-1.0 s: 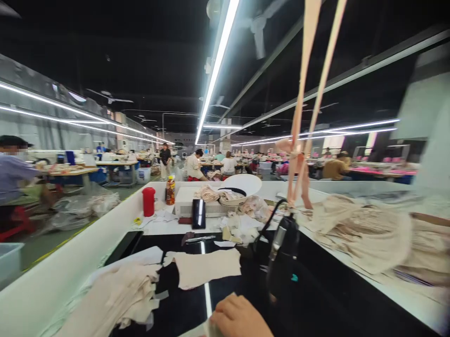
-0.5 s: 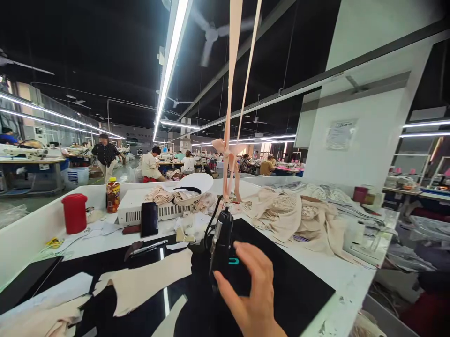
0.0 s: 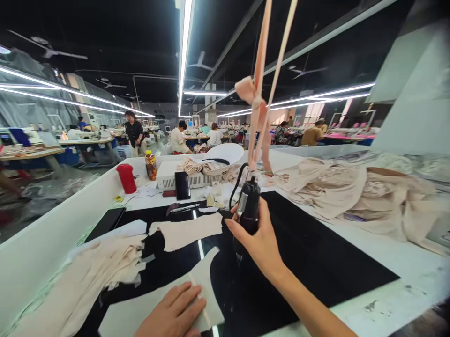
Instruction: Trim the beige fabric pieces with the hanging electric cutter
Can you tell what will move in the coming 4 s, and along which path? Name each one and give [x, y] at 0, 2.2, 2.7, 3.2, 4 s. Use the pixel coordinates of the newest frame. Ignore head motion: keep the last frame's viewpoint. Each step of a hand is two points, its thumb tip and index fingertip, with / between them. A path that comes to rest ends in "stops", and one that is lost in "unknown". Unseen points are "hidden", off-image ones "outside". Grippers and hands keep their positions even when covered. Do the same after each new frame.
black electric cutter: [246, 215] [249, 251] stops
pale beige curved fabric piece: [165, 301] [158, 319] stops
left hand: [195, 325]/[204, 303] [218, 319]/[222, 326] [215, 322]/[226, 319] stops
right hand: [226, 219]/[241, 201] [228, 260]/[238, 250] [228, 258]/[239, 248] [228, 262]/[241, 229] [225, 256]/[236, 247]

